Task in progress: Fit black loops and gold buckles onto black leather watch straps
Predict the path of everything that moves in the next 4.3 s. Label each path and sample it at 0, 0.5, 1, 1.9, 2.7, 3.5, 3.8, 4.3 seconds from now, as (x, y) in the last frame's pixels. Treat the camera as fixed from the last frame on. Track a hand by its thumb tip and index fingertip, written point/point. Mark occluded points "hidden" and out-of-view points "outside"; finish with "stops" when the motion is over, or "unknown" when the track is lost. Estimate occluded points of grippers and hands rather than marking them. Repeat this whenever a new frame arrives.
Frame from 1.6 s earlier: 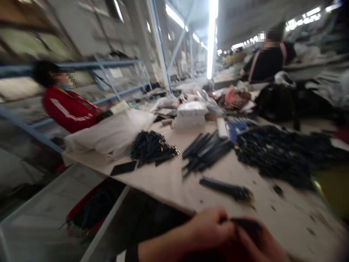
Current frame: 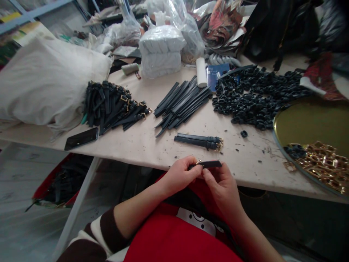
black leather strap with gold buckle: (208, 164) (210, 176) (216, 171) (210, 163) (196, 165) (200, 176) (205, 181) (208, 177)
left hand: (202, 168)/(197, 175) (204, 182)/(198, 188) (210, 170)/(212, 169) (208, 170)/(208, 172) (197, 165)/(194, 162) (199, 181)/(205, 175) (202, 188)/(202, 190) (206, 184)/(201, 193)
right hand: (204, 169)/(205, 166) (205, 180)/(207, 180) (220, 169)/(215, 172) (212, 164)/(209, 159) (203, 166)/(200, 167) (201, 179)/(198, 180) (210, 180)/(207, 178) (209, 180)/(206, 178)

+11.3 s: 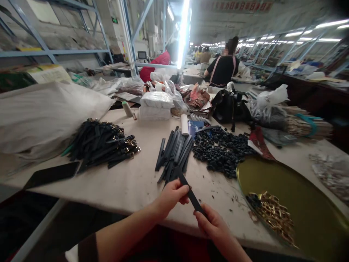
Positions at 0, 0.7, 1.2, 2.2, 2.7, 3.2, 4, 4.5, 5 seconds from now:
black leather strap: (192, 196) (204, 224) (192, 214) (185, 201) (188, 229) (185, 234) (188, 226) (189, 240) (193, 231)
small black loop: hidden hidden (213, 166) (214, 187) (214, 209) (207, 204) (205, 218) (208, 227) (205, 222)
left hand: (191, 186)/(191, 188) (197, 221)/(198, 211) (198, 200)/(195, 202) (198, 207)/(196, 204) (200, 216)/(201, 217) (198, 212)/(206, 217) (194, 223)/(194, 232) (197, 244)/(198, 250) (198, 231)/(200, 239)
right hand: (198, 210)/(197, 218) (204, 193)/(208, 200) (212, 168)/(212, 166) (214, 191)/(214, 186) (214, 207)/(213, 206) (208, 203)/(206, 202) (207, 217)/(206, 212) (208, 224)/(207, 225) (204, 216)/(205, 224)

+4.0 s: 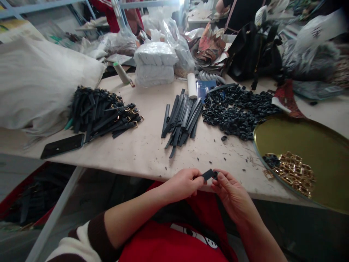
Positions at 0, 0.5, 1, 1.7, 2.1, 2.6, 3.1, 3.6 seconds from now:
black leather strap: (196, 183) (198, 194) (202, 187) (197, 165) (194, 170) (159, 152) (181, 162) (187, 176)
small black loop: (215, 175) (218, 182) (215, 179) (211, 157) (206, 161) hidden hidden hidden
small black loop: hidden hidden hidden hidden hidden (238, 140) (226, 146) (215, 156)
left hand: (203, 180)/(203, 187) (207, 196)/(207, 202) (207, 186)/(210, 193) (205, 161)/(202, 169) (200, 168)/(202, 172) (175, 134)/(179, 136) (192, 147)/(194, 150) (199, 167)/(201, 167)
right hand: (218, 175)/(216, 170) (219, 180)/(217, 181) (214, 174)/(214, 181) (270, 152)/(271, 159) (257, 140)/(256, 141) (238, 141)/(240, 146) (224, 150)/(223, 146) (217, 153)/(213, 150)

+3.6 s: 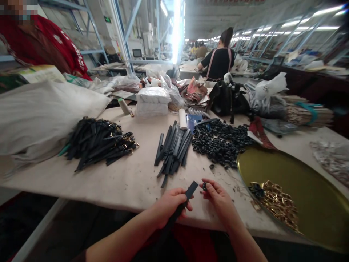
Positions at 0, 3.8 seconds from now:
small black loop: (204, 186) (195, 200)
left hand: (190, 198)/(192, 198) (191, 205)/(189, 210)
right hand: (206, 183)/(203, 180) (194, 201)/(192, 203)

